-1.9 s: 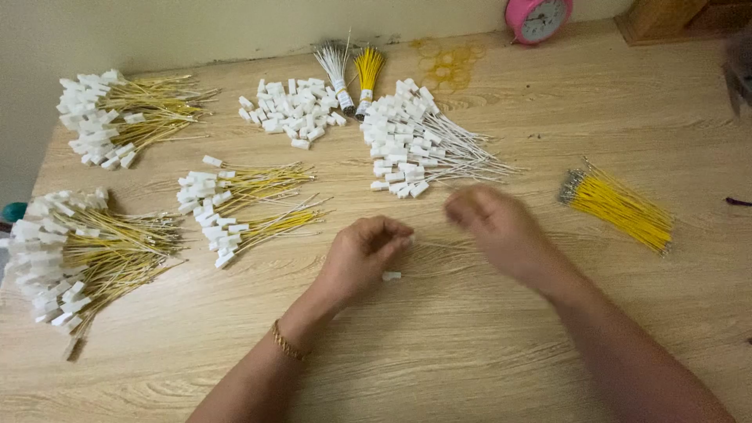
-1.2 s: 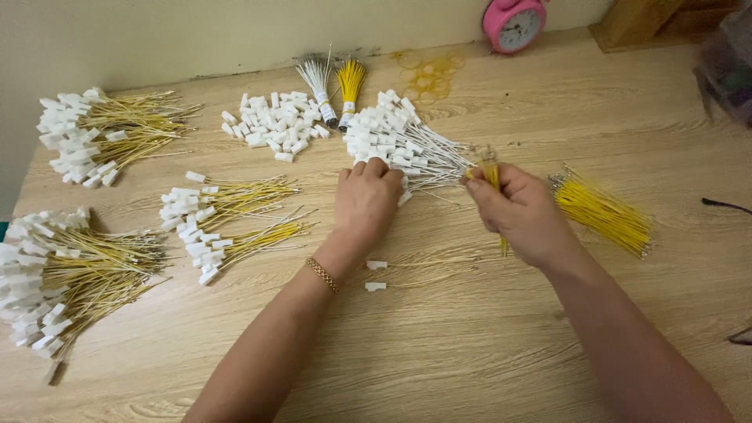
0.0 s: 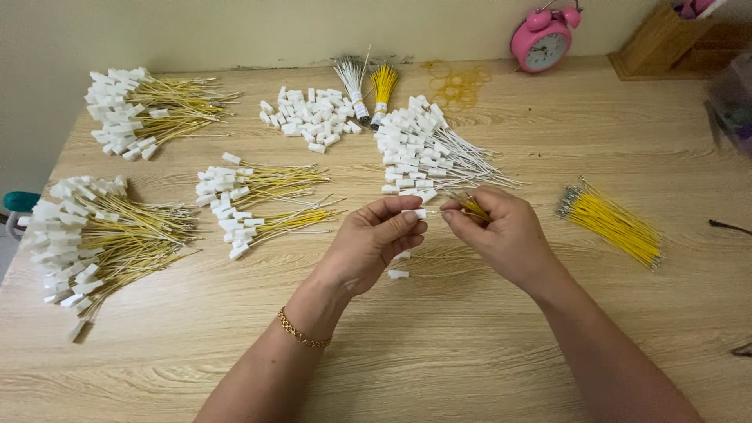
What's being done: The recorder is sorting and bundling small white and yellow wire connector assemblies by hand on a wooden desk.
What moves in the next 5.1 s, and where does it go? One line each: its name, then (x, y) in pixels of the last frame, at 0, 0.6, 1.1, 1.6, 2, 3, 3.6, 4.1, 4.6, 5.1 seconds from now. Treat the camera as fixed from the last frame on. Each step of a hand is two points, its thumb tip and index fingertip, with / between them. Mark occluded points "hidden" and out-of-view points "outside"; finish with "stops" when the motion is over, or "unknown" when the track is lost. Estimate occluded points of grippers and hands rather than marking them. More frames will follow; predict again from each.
small bunch of yellow wires: (474, 208) (469, 214) (460, 224) (574, 167) (546, 178) (507, 185) (477, 200) (469, 200) (470, 200) (480, 201)
white connector with wire leads: (416, 214) (426, 220) (432, 229) (408, 247) stops
left hand: (408, 213)/(418, 203) (415, 220)/(425, 211) (419, 230)/(426, 225) (407, 248)/(408, 242) (431, 207)/(421, 189) (424, 173)/(430, 176) (436, 204)/(440, 201) (433, 202)/(436, 199) (430, 199)/(434, 204) (422, 197)/(427, 187)
right hand: (447, 216)/(446, 212) (444, 222)/(453, 224) (441, 232)/(447, 232) (552, 158)/(535, 167) (522, 179)/(522, 178) (485, 193)/(489, 197) (451, 210)/(460, 212) (447, 210)/(447, 216) (445, 208)/(445, 205) (455, 207)/(452, 204)

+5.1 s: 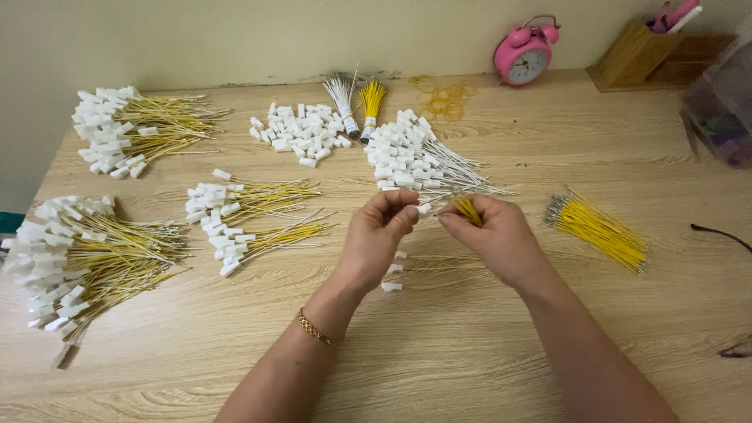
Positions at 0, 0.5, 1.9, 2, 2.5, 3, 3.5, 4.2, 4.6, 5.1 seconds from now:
small bunch of yellow wires: (468, 211) (472, 203) (450, 213) (455, 203) (530, 155) (506, 172) (484, 189) (466, 206) (461, 207) (446, 208)
white connector with wire leads: (423, 209) (421, 208) (426, 216) (421, 222) (413, 233) (405, 245) (397, 256) stops
white connector with wire leads: hidden hidden hidden hidden hidden hidden (416, 181) (421, 209) (423, 211) (417, 215)
left hand: (412, 209)/(417, 200) (412, 211)/(420, 198) (411, 218)/(418, 207) (411, 225)/(418, 214) (422, 227)/(416, 213) (428, 204)/(420, 196) (411, 179)/(417, 180) (405, 195)/(421, 201) (407, 198)/(419, 202) (405, 204)/(413, 210)
right hand: (444, 218)/(441, 215) (450, 212)/(456, 206) (434, 219)/(444, 221) (440, 215)/(441, 221) (516, 155)/(510, 163) (489, 173)/(481, 181) (459, 195)/(458, 194) (444, 210)/(446, 213) (440, 211)/(443, 215) (434, 212)/(438, 220)

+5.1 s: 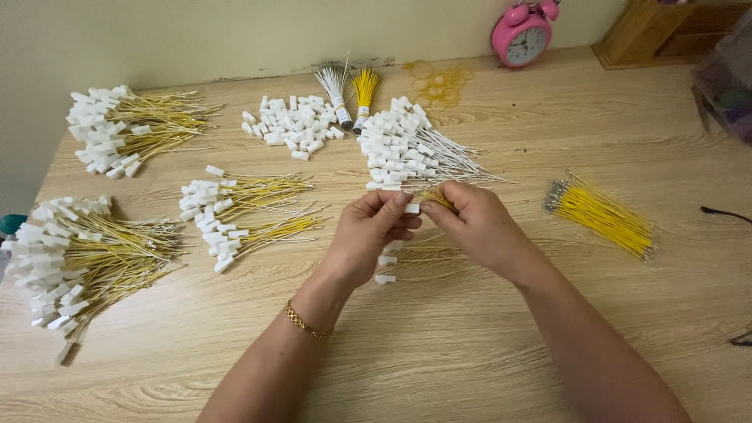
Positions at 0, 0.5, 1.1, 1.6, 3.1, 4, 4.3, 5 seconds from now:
small bunch of yellow wires: (441, 200) (536, 135) (469, 180) (449, 200) (559, 141) (488, 173) (456, 183) (457, 185)
white connector with wire leads: (412, 208) (404, 237) (402, 231) stops
white connector with wire leads: hidden hidden (399, 188) (403, 200) (401, 227) (401, 236) stops
left hand: (400, 196)/(408, 202) (407, 238)/(405, 234) (407, 195)/(402, 184) (393, 198)/(404, 191) (401, 228)/(402, 222) (400, 195)/(394, 185) (399, 192)/(401, 179) (392, 185)/(399, 174)
right hand: (428, 204)/(434, 212) (522, 133)/(515, 135) (449, 185)/(453, 187) (430, 203)/(436, 211) (549, 129)/(536, 121) (463, 175)/(462, 171) (429, 193)/(434, 190) (435, 191)/(433, 188)

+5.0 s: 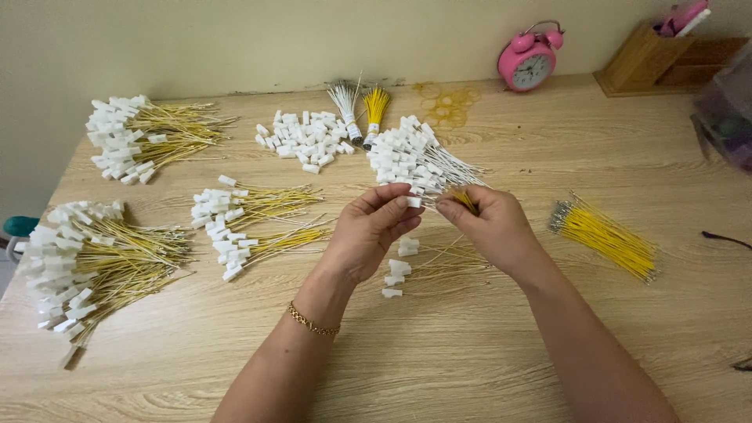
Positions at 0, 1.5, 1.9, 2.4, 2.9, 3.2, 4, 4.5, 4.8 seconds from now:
small bunch of yellow wires: (464, 201) (471, 194) (535, 154) (496, 179) (464, 198) (459, 201) (469, 202) (470, 208) (457, 210)
white connector with wire leads: hidden hidden hidden hidden (434, 188) (429, 202) (425, 207) (423, 206) (429, 211)
left hand: (401, 200)/(408, 189) (409, 216)/(411, 211) (415, 218)/(411, 208) (431, 182)/(432, 176) (423, 198)/(428, 189) (420, 207)/(426, 199) (412, 203)/(423, 198) (411, 200)/(422, 198) (417, 207)/(424, 205)
right hand: (443, 206)/(441, 203) (458, 190)/(453, 202) (521, 144)/(518, 150) (475, 177)/(473, 178) (446, 199)/(447, 197) (435, 209)/(441, 204) (445, 208)/(446, 201) (448, 207)/(449, 205) (441, 213)/(445, 212)

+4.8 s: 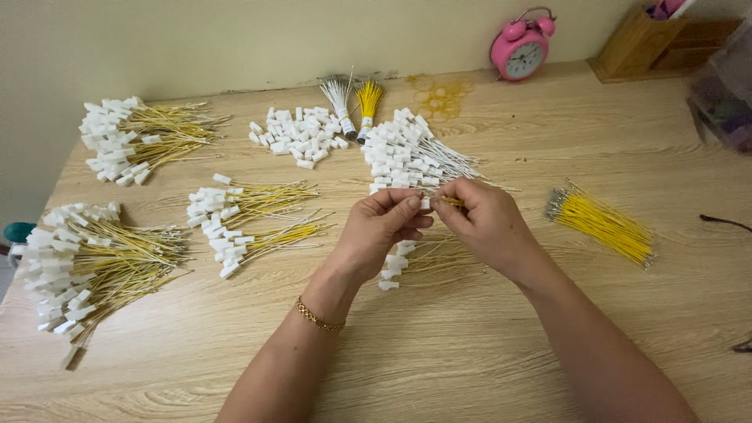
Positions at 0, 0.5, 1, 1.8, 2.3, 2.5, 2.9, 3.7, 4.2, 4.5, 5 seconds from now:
small bunch of yellow wires: (452, 202) (512, 155) (500, 154) (489, 171) (456, 194) (466, 196) (465, 197) (463, 200) (446, 201) (450, 203) (533, 150)
white connector with wire leads: (424, 203) (416, 220) (399, 246) stops
white connector with wire leads: hidden hidden hidden (431, 173) (420, 192) (410, 191) (416, 198) (421, 208) (422, 209) (423, 210) (407, 232)
left hand: (413, 200)/(419, 198) (419, 220)/(417, 215) (417, 187)/(421, 182) (423, 170)/(429, 159) (414, 195)/(418, 188) (409, 196)/(412, 182) (414, 203)/(415, 185) (417, 210)/(419, 194) (419, 213)/(420, 189) (419, 212)/(418, 184) (411, 212)/(413, 200)
right hand: (437, 205)/(441, 204) (497, 152)/(486, 160) (488, 158)/(484, 153) (467, 176)/(468, 176) (434, 198)/(432, 198) (444, 197)/(443, 196) (448, 199)/(450, 196) (446, 205)/(453, 212) (436, 209)/(448, 212) (437, 208)/(452, 218) (524, 150)/(519, 142)

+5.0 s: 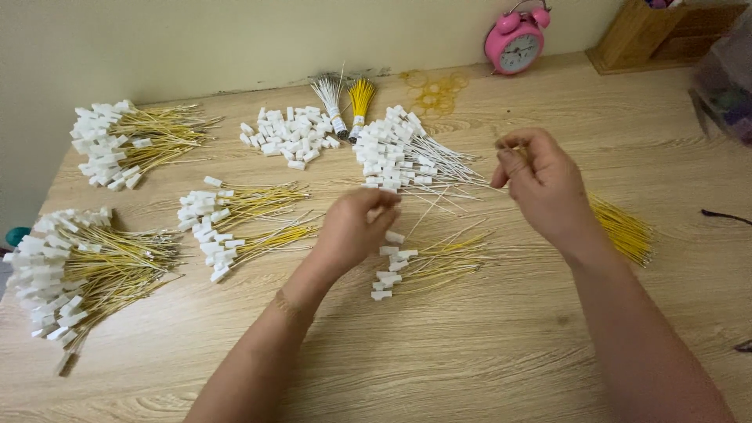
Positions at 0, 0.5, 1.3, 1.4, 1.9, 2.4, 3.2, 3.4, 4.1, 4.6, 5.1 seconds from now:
small bunch of yellow wires: (515, 153) (499, 165) (455, 202) (451, 205) (433, 206) (439, 208) (418, 240) (423, 232) (443, 200) (435, 209) (441, 212)
white connector with wire leads: hidden hidden (397, 208) (398, 209) (405, 212) (414, 215) (393, 236) (397, 237) (394, 232) (394, 232) hidden
white connector with wire leads: hidden hidden hidden hidden hidden hidden hidden hidden (363, 195) (388, 209) (400, 213)
left hand: (397, 217)/(398, 205) (422, 181)/(424, 179) (395, 209)/(400, 194) (397, 213)/(402, 196) (400, 214)/(404, 199) (406, 218)/(409, 208) (384, 236)/(391, 227) (395, 236)/(400, 227) (363, 206)/(361, 199) (381, 220)/(386, 213) (388, 215)/(391, 199)
right hand: (505, 153)/(501, 144) (478, 166)/(476, 165) (431, 206)/(431, 202) (429, 211)/(433, 208) (420, 215)/(421, 210) (425, 212)/(431, 215) (417, 244)/(416, 240) (426, 232)/(424, 236) (421, 208)/(421, 205) (411, 214)/(414, 211) (421, 213)/(425, 209)

